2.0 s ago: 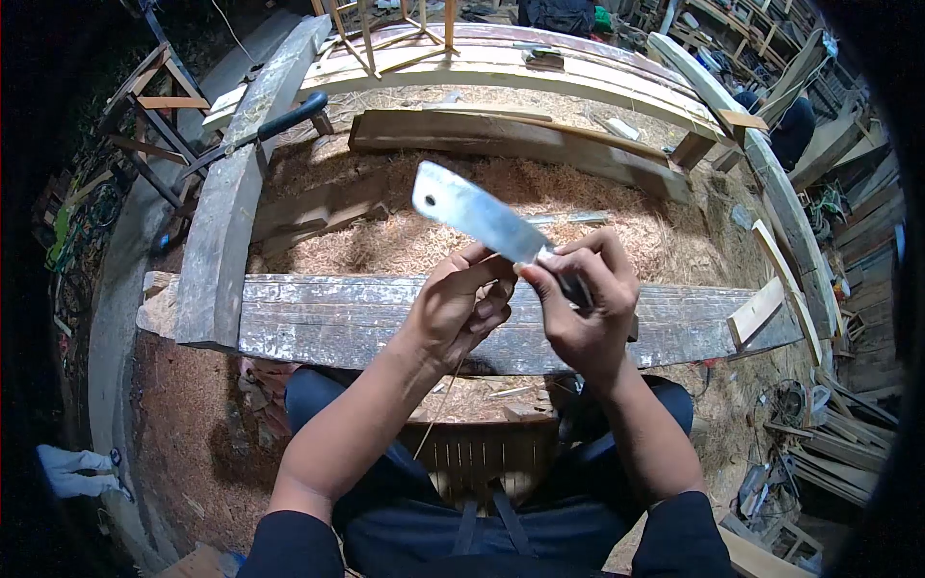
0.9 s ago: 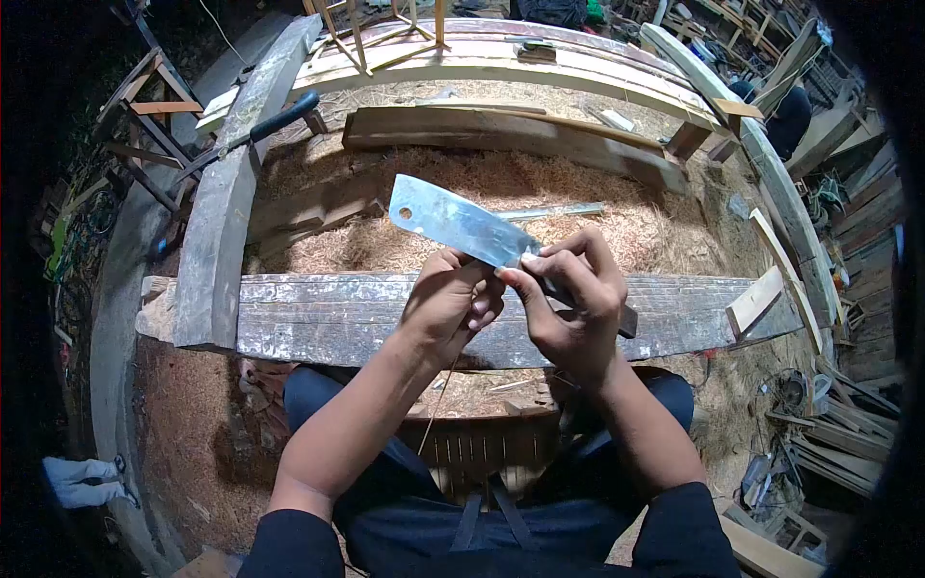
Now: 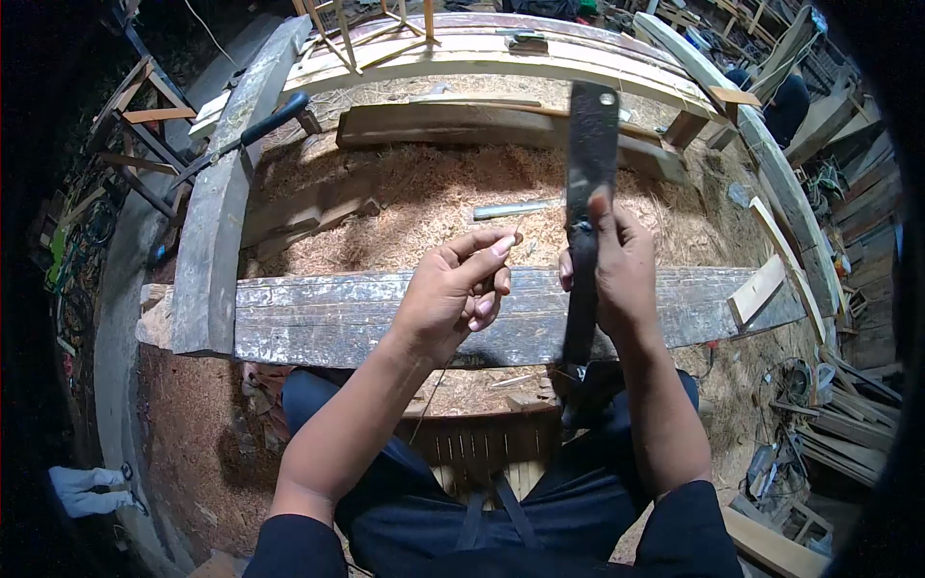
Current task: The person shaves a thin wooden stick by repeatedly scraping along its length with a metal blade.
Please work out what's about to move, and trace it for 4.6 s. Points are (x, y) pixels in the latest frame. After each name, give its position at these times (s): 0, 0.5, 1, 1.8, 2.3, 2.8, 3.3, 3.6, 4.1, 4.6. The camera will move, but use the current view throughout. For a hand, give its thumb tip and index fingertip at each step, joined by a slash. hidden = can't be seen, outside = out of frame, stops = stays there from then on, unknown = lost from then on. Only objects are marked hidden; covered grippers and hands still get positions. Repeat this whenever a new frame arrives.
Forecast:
metal cleaver knife with dark handle: (585, 217) (582, 230) (592, 231) (527, 240) (530, 238) (523, 247) (520, 246) (519, 248) (515, 256) (516, 261)
thin wooden stick: (455, 347) (481, 315) (486, 302) (459, 327) (456, 330) (454, 331) (450, 331) (455, 327) (458, 329) (462, 322)
left hand: (500, 243)/(512, 235) (516, 255)/(531, 258) (516, 258)/(522, 247) (496, 251)/(505, 258) (492, 251)/(501, 255) (486, 265)/(498, 261) (485, 258)/(496, 264) (491, 264)/(498, 261) stops
right hand: (601, 194)/(577, 224) (544, 230)/(544, 255) (593, 195)/(563, 207) (529, 263)/(556, 262) (527, 264)/(552, 263) (523, 271)/(550, 270) (520, 268)/(549, 269) (519, 274)/(546, 270) (518, 280)/(547, 276) (515, 288)/(545, 284)

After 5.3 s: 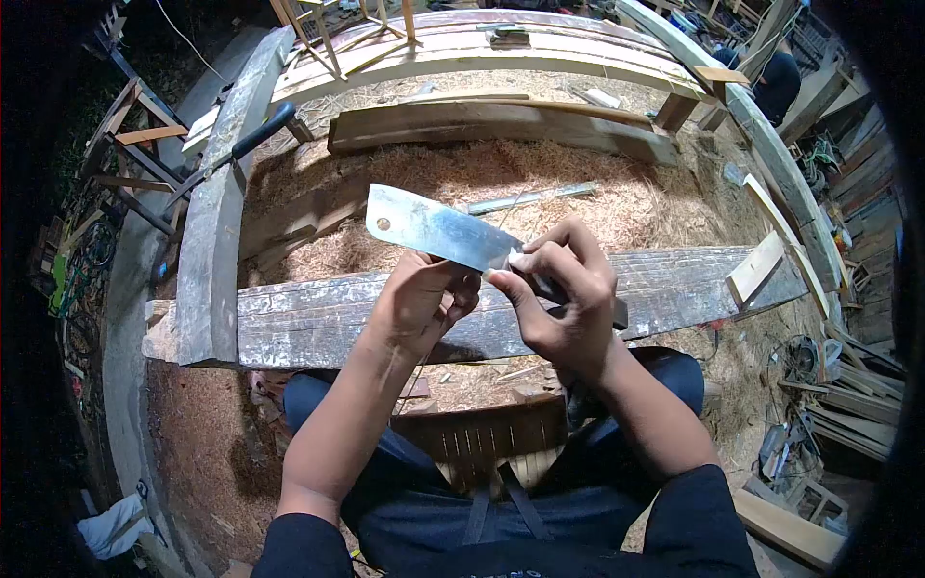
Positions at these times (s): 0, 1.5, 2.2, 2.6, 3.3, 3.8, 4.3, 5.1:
metal cleaver knife with dark handle: (497, 250) (506, 240) (488, 241) (478, 245) (533, 195) (600, 216) (504, 204) (464, 225)
thin wooden stick: (447, 318) (449, 315) (437, 322) (438, 319) (449, 303) (457, 277) (440, 262) (435, 262)
left hand: (475, 257)/(481, 253) (479, 253)/(492, 250) (462, 240)/(471, 239) (456, 241)/(463, 244) (477, 244)/(487, 231) (474, 233)/(485, 217) (446, 215)/(461, 198) (435, 217)/(447, 209)
right hand: (500, 276)/(530, 271) (508, 261)/(537, 259) (487, 260)/(513, 249) (477, 265)/(508, 257) (529, 204)/(555, 217) (631, 165)/(589, 182) (526, 207)/(500, 221) (476, 249)/(485, 233)

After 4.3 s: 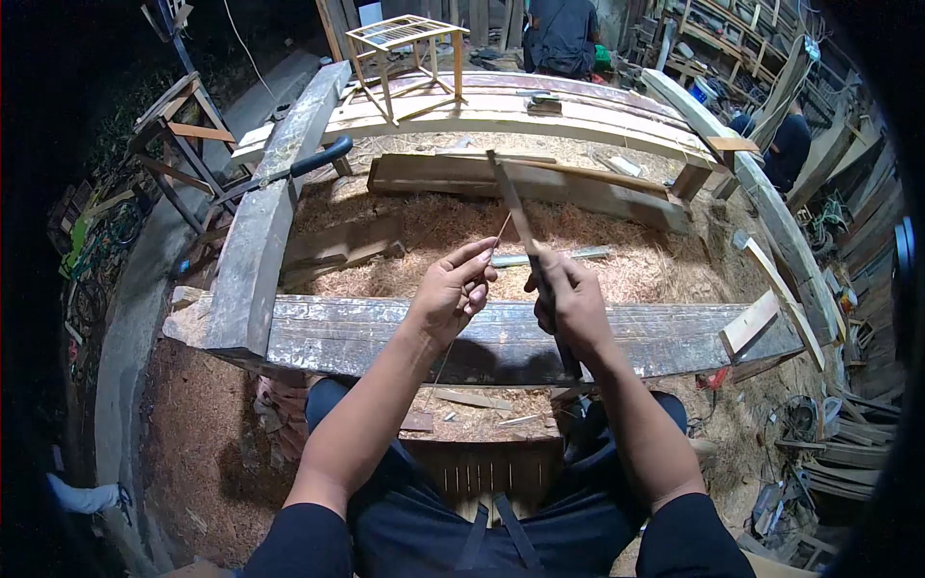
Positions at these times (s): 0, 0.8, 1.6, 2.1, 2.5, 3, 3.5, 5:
metal cleaver knife with dark handle: (530, 250) (497, 263) (506, 249) (512, 249) (509, 267) (511, 266) (513, 263) (589, 237)
thin wooden stick: (473, 293) (469, 293) (472, 296) (474, 300) (470, 312) (472, 315) (469, 317) (475, 305)
left hand: (483, 255)/(495, 243) (473, 255)/(484, 250) (479, 256)/(489, 250) (486, 260)/(494, 252) (491, 264)/(498, 259) (493, 269)/(504, 264) (496, 266)/(504, 259) (509, 266)/(515, 259)
right hand: (547, 254)/(525, 264) (505, 283)/(513, 272) (515, 273)/(521, 268) (519, 272)/(525, 265) (521, 276)/(528, 273) (515, 280)/(524, 282) (520, 271)/(527, 282) (592, 234)/(572, 265)

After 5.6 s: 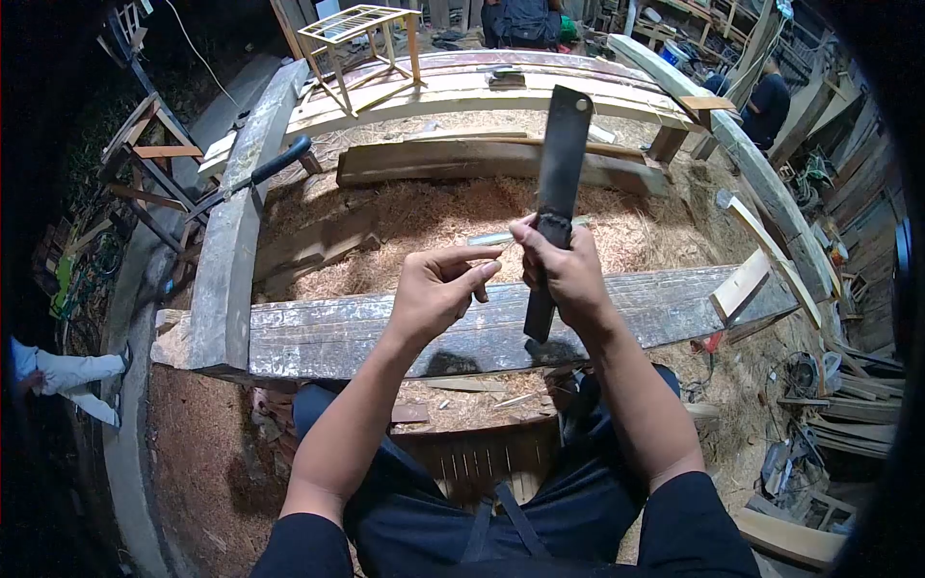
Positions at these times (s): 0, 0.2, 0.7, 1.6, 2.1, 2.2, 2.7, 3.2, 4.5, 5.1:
metal cleaver knife with dark handle: (554, 217) (587, 214) (566, 220) (544, 262) (528, 331) (526, 335) (528, 351) (522, 362) (529, 341) (524, 336)
thin wooden stick: (460, 296) (467, 288) (473, 289) (482, 322) (477, 329) (475, 334) (473, 345) stops
left hand: (495, 267)/(498, 254) (493, 268)/(495, 256) (495, 268)/(496, 257) (469, 323)/(479, 301) (472, 337)/(478, 327) (473, 342)/(479, 323) (473, 358)/(471, 339) (468, 350)/(465, 340) (466, 358)/(462, 349) (464, 356)/(457, 348)
right hand: (514, 230)/(513, 238) (557, 199)/(550, 217) (526, 227)/(528, 237) (535, 274)/(545, 291) (531, 351)/(537, 325) (534, 359)/(540, 331) (539, 377)/(539, 343) (543, 388)/(533, 355) (551, 366)/(539, 332) (544, 363)/(538, 333)

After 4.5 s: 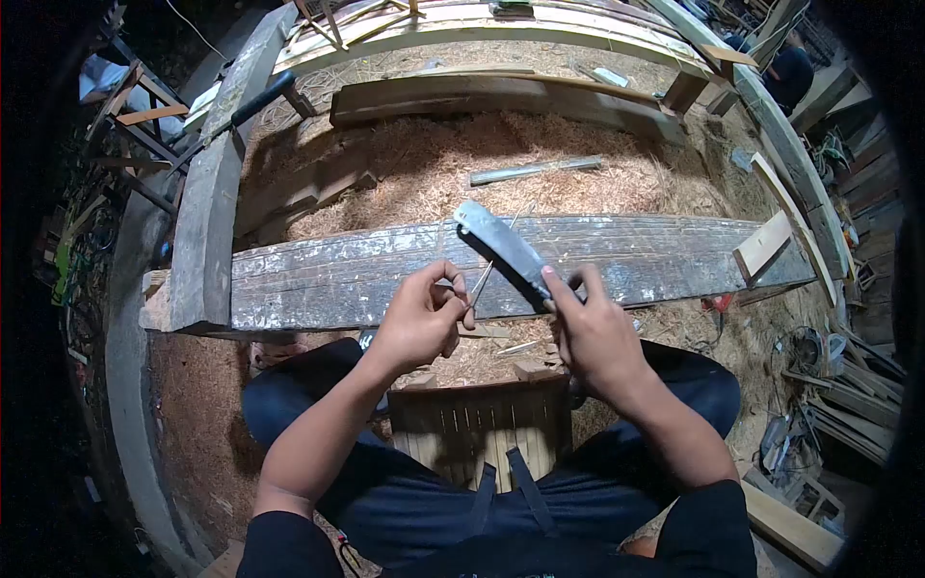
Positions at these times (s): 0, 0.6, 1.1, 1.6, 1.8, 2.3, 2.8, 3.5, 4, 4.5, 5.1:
metal cleaver knife with dark handle: (541, 283) (535, 277) (531, 284) (589, 230) (600, 225) (544, 250) stops
thin wooden stick: (473, 290) (470, 287) (465, 289) (462, 280) (437, 244) (464, 209) (502, 168) (490, 154) (497, 172) (499, 198) (476, 188)
left hand: (466, 302)/(461, 291) (464, 299)/(456, 290) (464, 297)/(451, 286) (456, 293)/(448, 281) (420, 260)/(423, 239) (418, 222)/(420, 211) (419, 189)/(418, 189) (393, 143)/(399, 127) (407, 144)/(411, 130) (443, 151)/(447, 142) (446, 158)/(443, 131)
right hand: (565, 314)/(552, 274) (557, 311)/(550, 275) (555, 324)/(546, 281) (603, 262)/(602, 236) (606, 239)/(610, 217) (569, 258)/(570, 227) (614, 148)/(599, 159) (609, 169)/(599, 174) (596, 189)/(596, 188) (509, 218)/(502, 196) (487, 205)/(482, 187)

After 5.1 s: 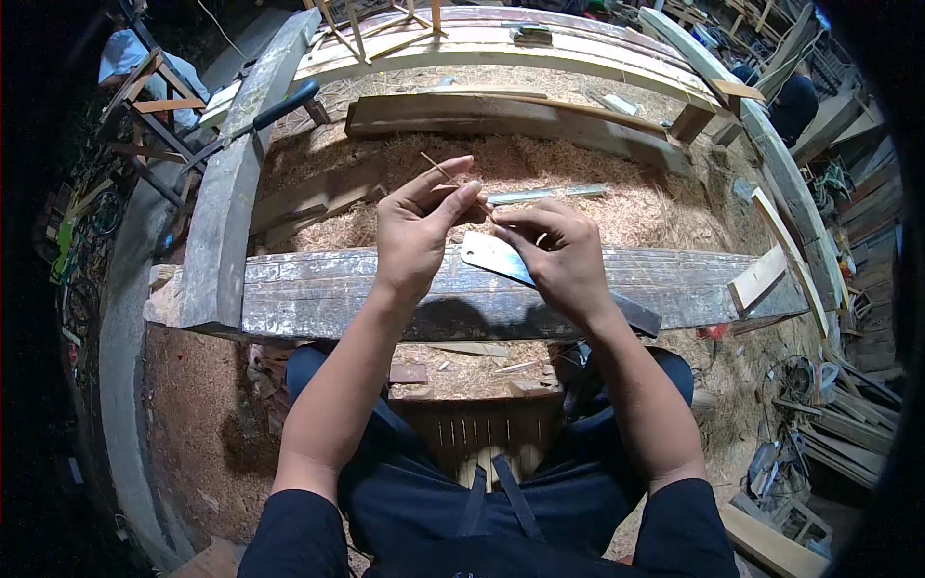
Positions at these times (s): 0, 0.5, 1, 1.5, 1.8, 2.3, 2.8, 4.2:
metal cleaver knife with dark handle: (530, 276) (530, 276) (562, 270) (613, 219) (586, 209) (612, 181) (543, 208) (534, 236)
thin wooden stick: (496, 220) (466, 234) (455, 257) (464, 270) (487, 273) (498, 251) (481, 240) (480, 245)
left hand: (471, 190)/(468, 163) (447, 187)/(442, 161) (458, 191)/(461, 182) (492, 216)/(499, 208) (519, 237)/(524, 233) (504, 240)/(513, 228) (486, 228)/(498, 211) (481, 230)/(489, 228)
right hand: (505, 236)/(502, 219) (548, 250)/(556, 240) (560, 287)/(581, 258) (573, 204)/(572, 222) (539, 206)/(543, 221) (582, 162)/(557, 180) (535, 225)/(554, 207) (508, 260)/(536, 255)

